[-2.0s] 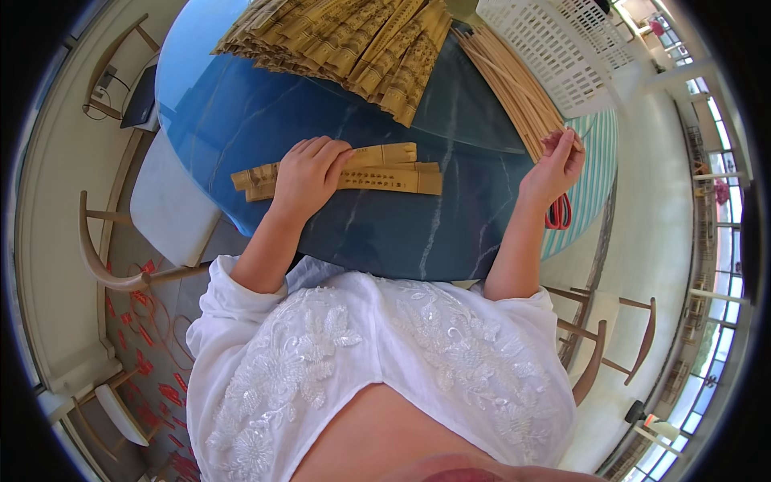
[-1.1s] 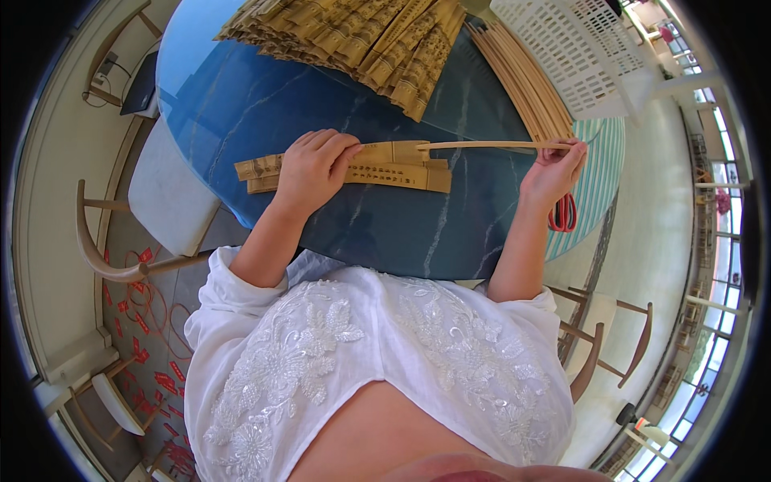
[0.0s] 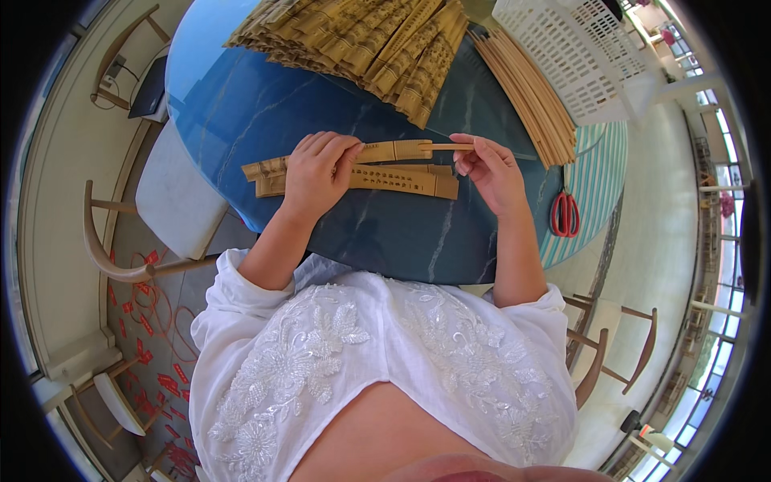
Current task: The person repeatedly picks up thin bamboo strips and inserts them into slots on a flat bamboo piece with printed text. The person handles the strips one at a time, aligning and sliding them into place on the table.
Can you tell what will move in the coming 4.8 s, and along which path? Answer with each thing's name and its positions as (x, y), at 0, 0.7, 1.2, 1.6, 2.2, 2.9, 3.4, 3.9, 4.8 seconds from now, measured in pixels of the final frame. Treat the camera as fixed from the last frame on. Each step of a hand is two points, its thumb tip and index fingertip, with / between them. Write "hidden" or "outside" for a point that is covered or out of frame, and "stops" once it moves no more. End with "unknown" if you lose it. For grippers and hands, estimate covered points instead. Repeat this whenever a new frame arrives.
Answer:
printed tan paper sleeve: (339, 154) (341, 155) (347, 163) (350, 162) (375, 154) (441, 131) (459, 109) (404, 26) (410, 37)
left hand: (359, 147)/(356, 146) (371, 167)/(379, 136) (378, 176)/(390, 147) (381, 173)/(389, 143) (382, 170)/(382, 133) (360, 148)/(360, 132) (364, 140)/(363, 146) (354, 60)/(356, 67) (364, 87)/(350, 70)
right hand: (477, 141)/(452, 136) (487, 145)/(466, 140) (442, 159)/(424, 154) (444, 158)/(428, 155) (470, 138)/(454, 136) (541, 128)/(530, 126) (559, 131)/(530, 112) (521, 120)/(515, 109) (524, 137)/(535, 129)

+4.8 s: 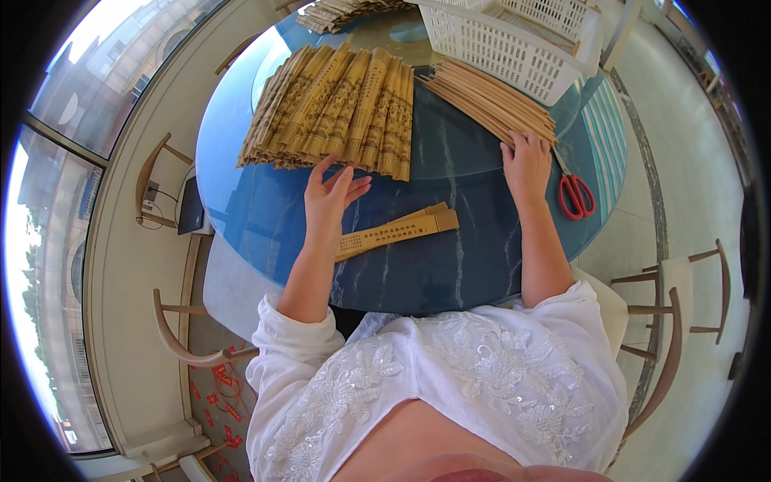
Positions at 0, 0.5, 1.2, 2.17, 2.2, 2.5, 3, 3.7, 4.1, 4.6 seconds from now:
printed tan paper sleeve: hidden hidden (371, 232) (353, 199) (352, 206) (356, 210) (329, 252) (333, 257) (332, 253) (332, 251)
thin bamboo stick: hidden hidden (488, 100) (481, 108) (480, 108) (464, 120) (461, 171) (463, 178) (461, 182) (460, 184)
left hand: (348, 167)/(336, 156) (376, 218)/(373, 205) (386, 244)/(384, 229) (347, 226)/(348, 223) (343, 226)/(347, 222) (348, 230)/(354, 225) (323, 246)/(324, 245) (390, 267)/(392, 251) (392, 248)/(391, 234) (393, 245)/(389, 233)
right hand: (505, 145)/(512, 132) (507, 142)/(513, 140) (542, 121)/(547, 121) (549, 123)/(539, 129) (546, 123)/(536, 130) (538, 123)/(528, 131) (527, 122)/(522, 133) (525, 120)/(524, 137) (524, 121)/(522, 134) (523, 121)/(519, 132)

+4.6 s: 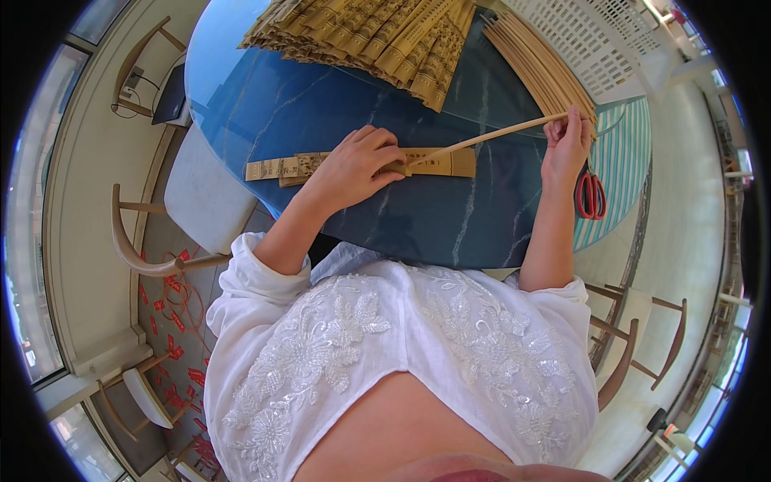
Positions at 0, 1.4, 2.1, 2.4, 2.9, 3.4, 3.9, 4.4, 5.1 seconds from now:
printed tan paper sleeve: (328, 165) (324, 171) (325, 109) (324, 123) (321, 123) (338, 138) (340, 142) (338, 143) (321, 136)
thin bamboo stick: (488, 136) (455, 127) (441, 104) (418, 114) (379, 127) hidden hidden hidden hidden
left hand: (399, 177)/(399, 162) (397, 149)/(395, 142) (356, 117)/(372, 124) (354, 124)/(371, 131) (356, 131)/(369, 130) (364, 144)/(372, 144) (379, 152)/(386, 152) (379, 153)/(385, 151) (354, 135)/(363, 132)
right hand: (577, 105)/(569, 114) (525, 103)/(519, 110) (529, 105)/(523, 111) (505, 114)/(499, 116) (464, 139)/(453, 133) (445, 161)/(434, 154) (438, 167)/(424, 156) (436, 168)/(426, 160) (542, 117)/(549, 117)

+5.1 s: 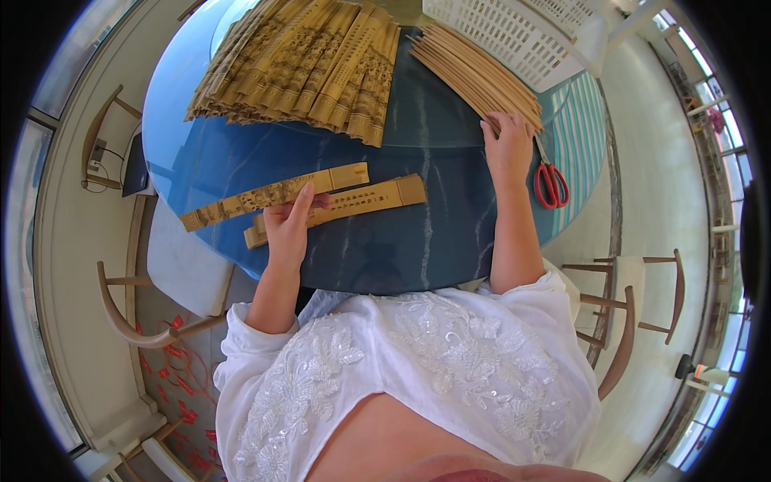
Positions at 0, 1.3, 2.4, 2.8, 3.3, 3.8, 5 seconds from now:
printed tan paper sleeve: (275, 194) (262, 194) (268, 192) (274, 193) (293, 192) (294, 190) (379, 158)
thin bamboo stick: hidden (434, 126) (376, 152) (352, 167) hidden hidden hidden
left hand: (305, 187)/(313, 182) (289, 183)/(301, 174) (293, 184)/(310, 177) (303, 188)/(317, 181) (329, 195)/(341, 188) (331, 192)/(342, 187) (288, 218)/(295, 213)
right hand: (485, 122)/(492, 119) (526, 107)/(506, 110) (462, 126)/(448, 129) (436, 142)/(420, 144) (394, 181)/(378, 179) (392, 183)/(379, 181) (482, 113)/(469, 105)

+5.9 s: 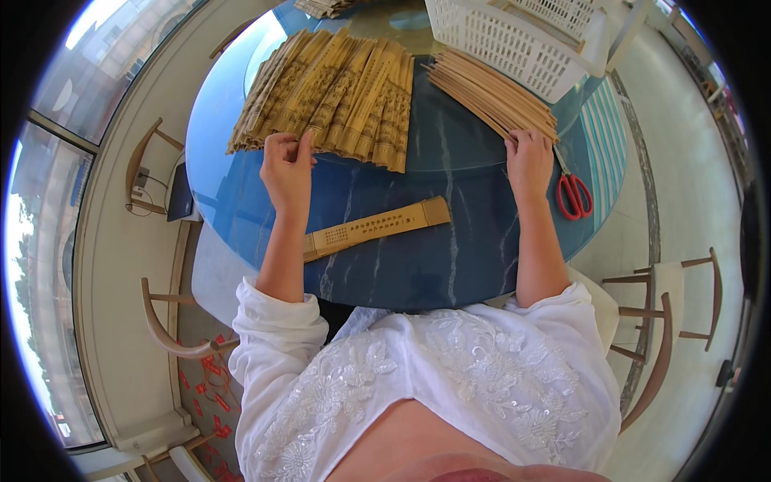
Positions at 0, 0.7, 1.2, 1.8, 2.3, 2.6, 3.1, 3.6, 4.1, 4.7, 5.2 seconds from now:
printed tan paper sleeve: hidden (369, 227) (366, 225) (362, 233) (343, 234) (333, 233) (333, 234) (332, 235) (330, 235) (327, 242) (330, 209)
thin bamboo stick: hidden hidden hidden (490, 98) (476, 98) (466, 155) (476, 176) (471, 168) (467, 170) (452, 167) (427, 167)
left hand: (309, 134)/(297, 141) (389, 236)/(387, 216) (378, 226)/(381, 218) (378, 228)/(377, 216) (342, 226)/(339, 214) (386, 235)/(385, 221) (393, 231)/(393, 222) (396, 227)/(394, 222) (391, 222)/(388, 218) (381, 210)/(378, 204) (370, 207)/(361, 203)
right hand: (507, 141)/(513, 134) (510, 138)/(517, 139) (514, 138)/(517, 132) (520, 126)/(526, 124) (515, 126)/(510, 111) (550, 122)/(533, 123) (529, 118)/(514, 129) (522, 119)/(508, 129) (519, 119)/(504, 130) (491, 132)/(477, 142) (476, 144)/(462, 150)

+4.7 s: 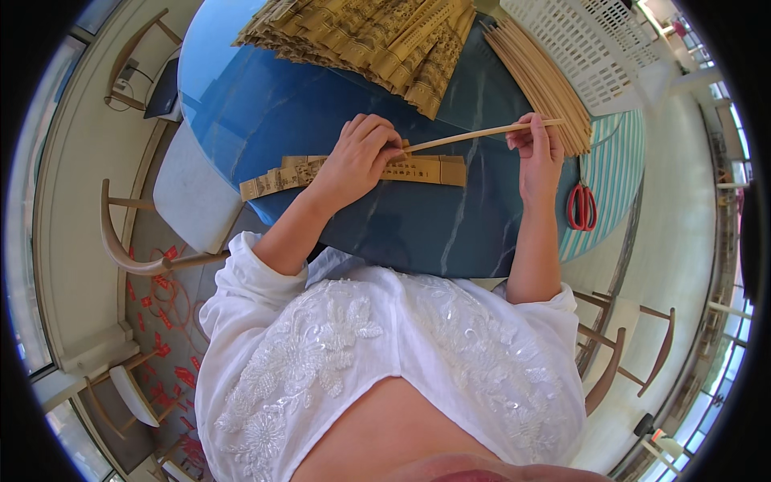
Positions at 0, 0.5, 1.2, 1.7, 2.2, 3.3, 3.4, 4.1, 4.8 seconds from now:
printed tan paper sleeve: (323, 170) (341, 133) (326, 118) (316, 113) (327, 124) (336, 120) (336, 120) (343, 118) (347, 117)
thin bamboo stick: (484, 133) (459, 123) (434, 124) (398, 116) (354, 127) hidden hidden hidden hidden
left hand: (394, 151)/(393, 144) (387, 145)/(381, 137) (348, 125)/(360, 134) (338, 120)/(354, 123) (362, 135)/(372, 142) (353, 126)/(363, 130) stops
right hand: (539, 116)/(520, 119) (519, 120)/(502, 120) (498, 131)/(478, 123) (500, 129)/(485, 121) (463, 144)/(452, 137) (445, 161)/(434, 145) (446, 161)/(435, 143) (443, 164)/(423, 156) (449, 158)/(431, 151)

